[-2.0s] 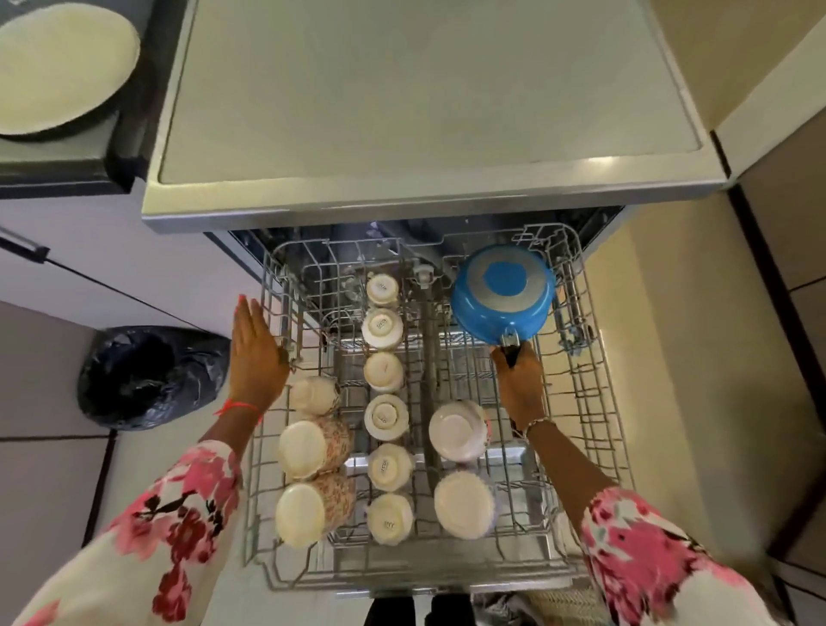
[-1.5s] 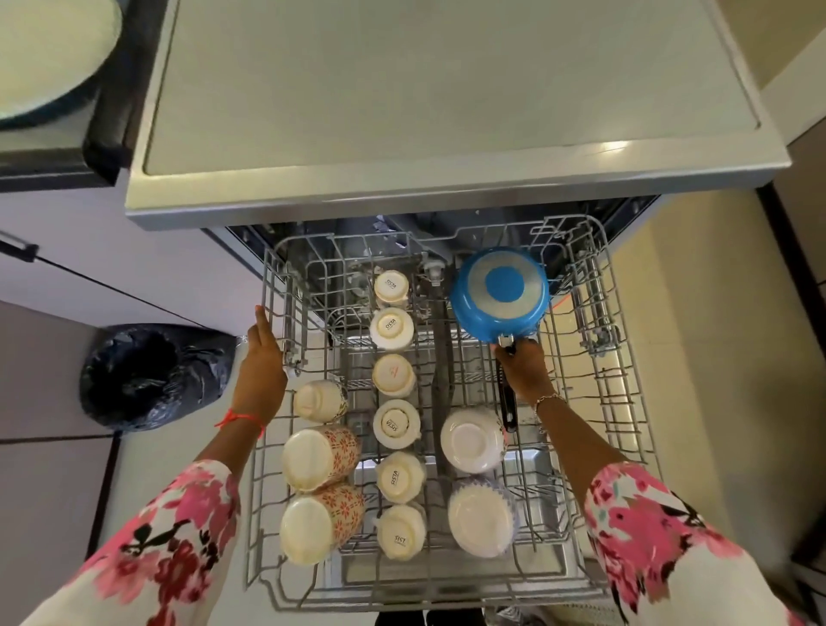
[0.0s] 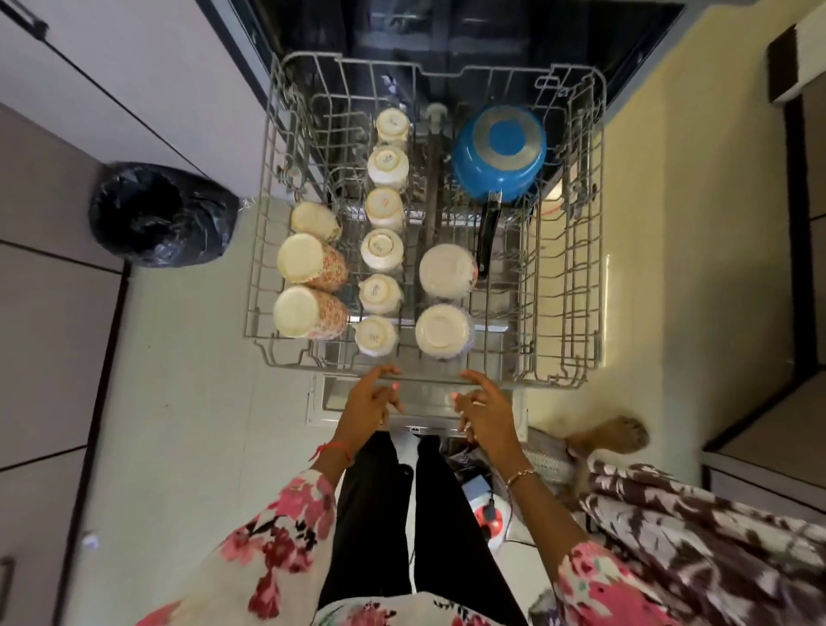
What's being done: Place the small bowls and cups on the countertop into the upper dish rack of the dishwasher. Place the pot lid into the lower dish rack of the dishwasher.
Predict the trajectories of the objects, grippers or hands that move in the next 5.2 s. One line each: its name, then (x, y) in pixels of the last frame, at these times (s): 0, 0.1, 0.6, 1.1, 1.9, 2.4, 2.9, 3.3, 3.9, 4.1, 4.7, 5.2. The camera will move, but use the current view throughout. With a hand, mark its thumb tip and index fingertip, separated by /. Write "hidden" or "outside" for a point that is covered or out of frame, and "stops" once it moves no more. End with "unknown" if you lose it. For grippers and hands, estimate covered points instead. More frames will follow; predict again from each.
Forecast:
upper wire dish rack: (429, 222) (430, 221) (430, 211) (439, 107) (450, 71) (441, 72) stops
left hand: (390, 384)/(399, 375) (382, 383)/(396, 373) (382, 374)/(398, 367) (396, 209)/(406, 205) (411, 95)/(416, 96) (374, 144)/(374, 116) (211, 229)/(194, 171) outside outside outside outside outside
right hand: (455, 396)/(459, 379) (452, 389)/(453, 381) (457, 374)/(449, 368) (468, 216)/(462, 208) (467, 98)/(466, 100) (443, 146)/(454, 125) (277, 218)/(300, 190) (32, 220)/(81, 196) outside outside outside outside

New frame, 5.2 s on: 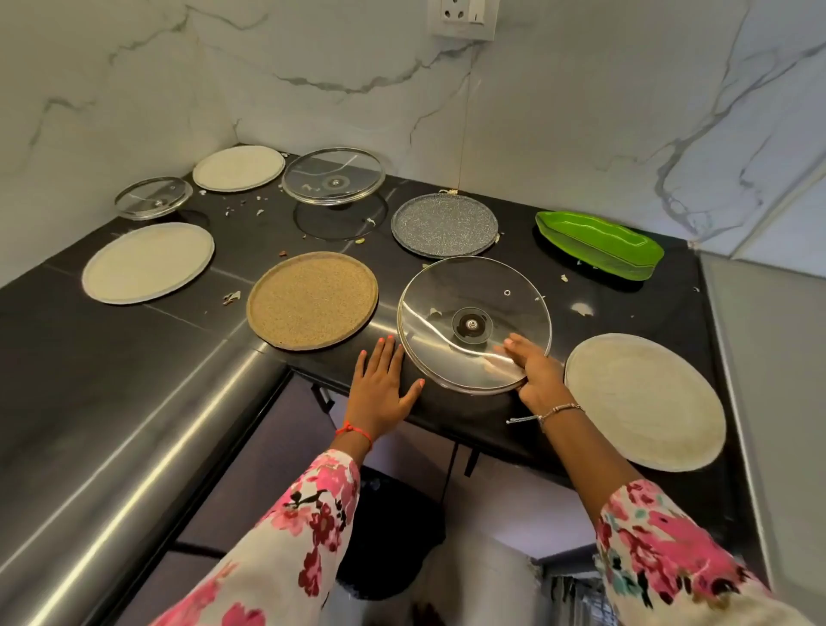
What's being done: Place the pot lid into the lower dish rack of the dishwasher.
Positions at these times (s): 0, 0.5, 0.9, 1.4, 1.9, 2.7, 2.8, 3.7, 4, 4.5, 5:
large glass pot lid: (474, 324) (506, 533) outside outside outside outside outside outside stops
left hand: (423, 380)/(402, 339) outside/(377, 525) outside outside outside outside outside outside outside outside (279, 511)/(257, 450)
right hand: (502, 347)/(508, 337) (554, 560)/(558, 555) outside outside outside outside outside outside outside outside (390, 473)/(409, 432)

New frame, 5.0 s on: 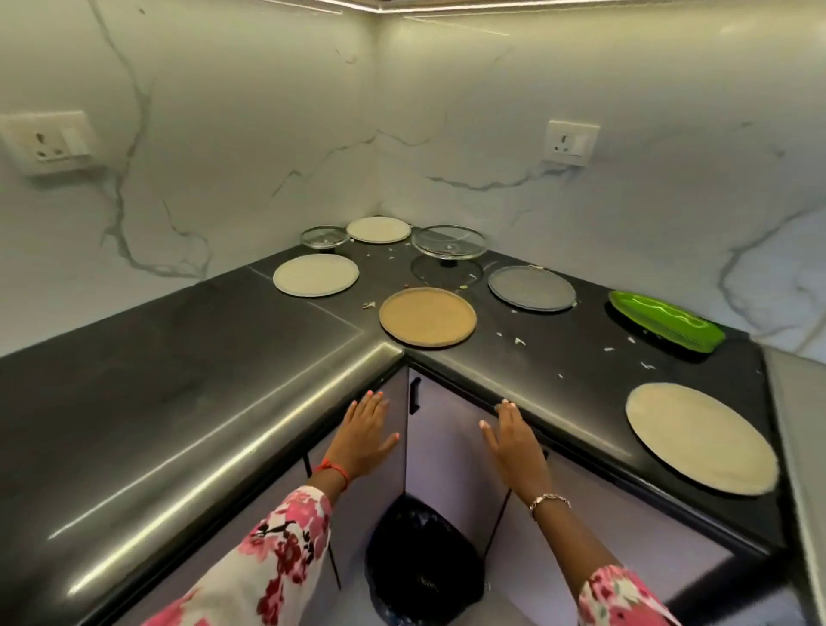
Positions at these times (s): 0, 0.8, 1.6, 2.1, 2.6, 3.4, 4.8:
medium glass pot lid: (449, 243) (449, 243) (448, 249) (448, 282) (480, 519) hidden outside
left hand: (404, 428)/(387, 395) (388, 281)/(378, 269) (396, 272)/(385, 264) (387, 316)/(369, 301) (372, 571)/(360, 507) outside outside
right hand: (483, 427)/(499, 408) (451, 257)/(461, 264) (459, 261)/(458, 257) (466, 293)/(472, 291) (525, 553)/(525, 540) unknown

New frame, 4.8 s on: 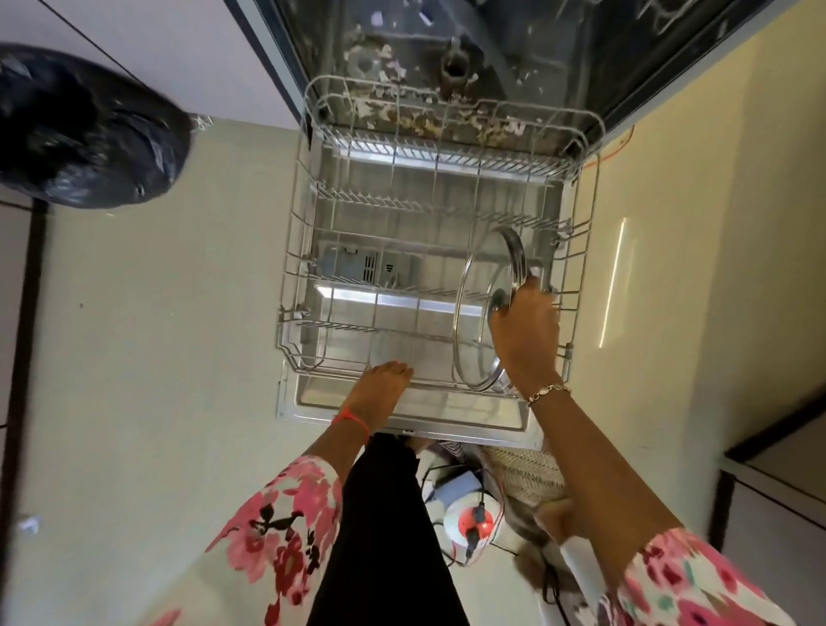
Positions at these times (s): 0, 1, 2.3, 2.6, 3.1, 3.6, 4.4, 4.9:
medium glass pot lid: (490, 307) (471, 312) hidden hidden hidden hidden hidden hidden
left hand: (390, 379)/(411, 358) (384, 383)/(407, 370) outside unknown
right hand: (507, 299)/(523, 284) (484, 310)/(496, 299) unknown

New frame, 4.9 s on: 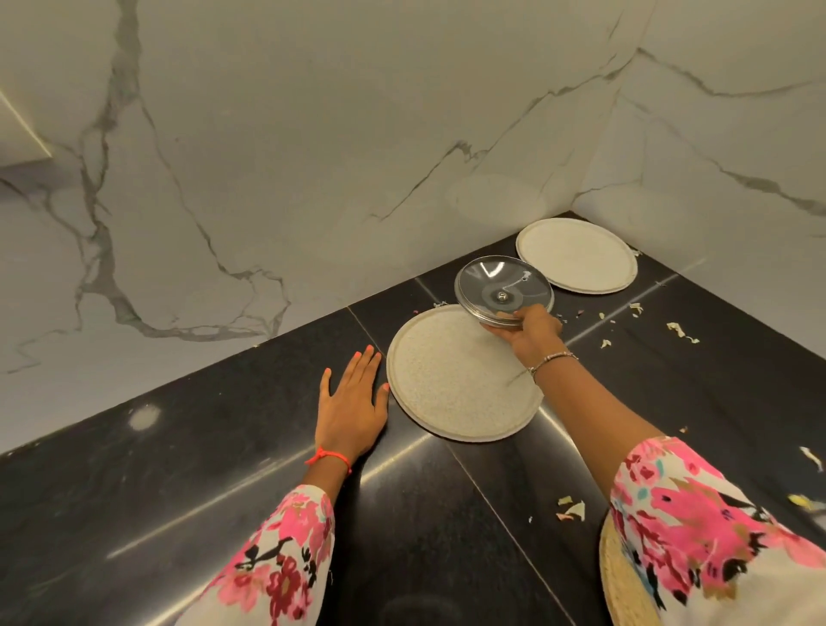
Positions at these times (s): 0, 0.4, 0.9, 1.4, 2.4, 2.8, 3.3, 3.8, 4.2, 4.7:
small glass pot lid: (503, 292) (555, 397) outside hidden hidden hidden hidden hidden hidden hidden
left hand: (384, 381)/(375, 347) (398, 445)/(375, 403) outside unknown
right hand: (512, 320)/(516, 305) (573, 432)/(569, 409) outside unknown

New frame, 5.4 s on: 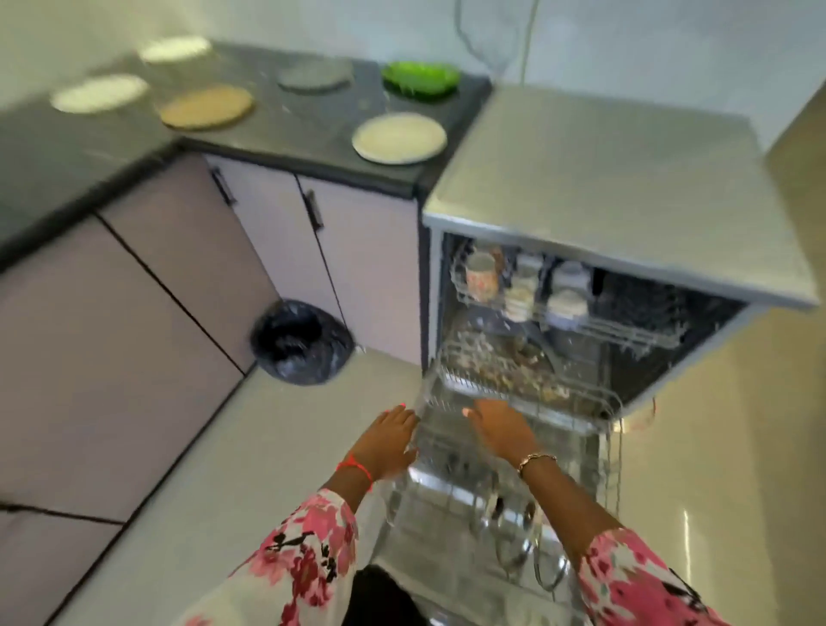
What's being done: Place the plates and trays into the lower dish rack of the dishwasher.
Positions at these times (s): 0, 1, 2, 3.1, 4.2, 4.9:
round cream plate: (399, 138) (399, 138) (403, 154) (337, 275) outside (598, 498)
left hand: (418, 445)/(419, 409) (222, 205)/(238, 186) (330, 133)/(338, 127) (247, 315)/(266, 293) outside/(436, 589) (503, 482)/(485, 446)
right hand: (467, 411)/(478, 424) (305, 201)/(344, 185) (406, 145)/(448, 141) (350, 279)/(360, 271) outside (625, 509)/(620, 502)

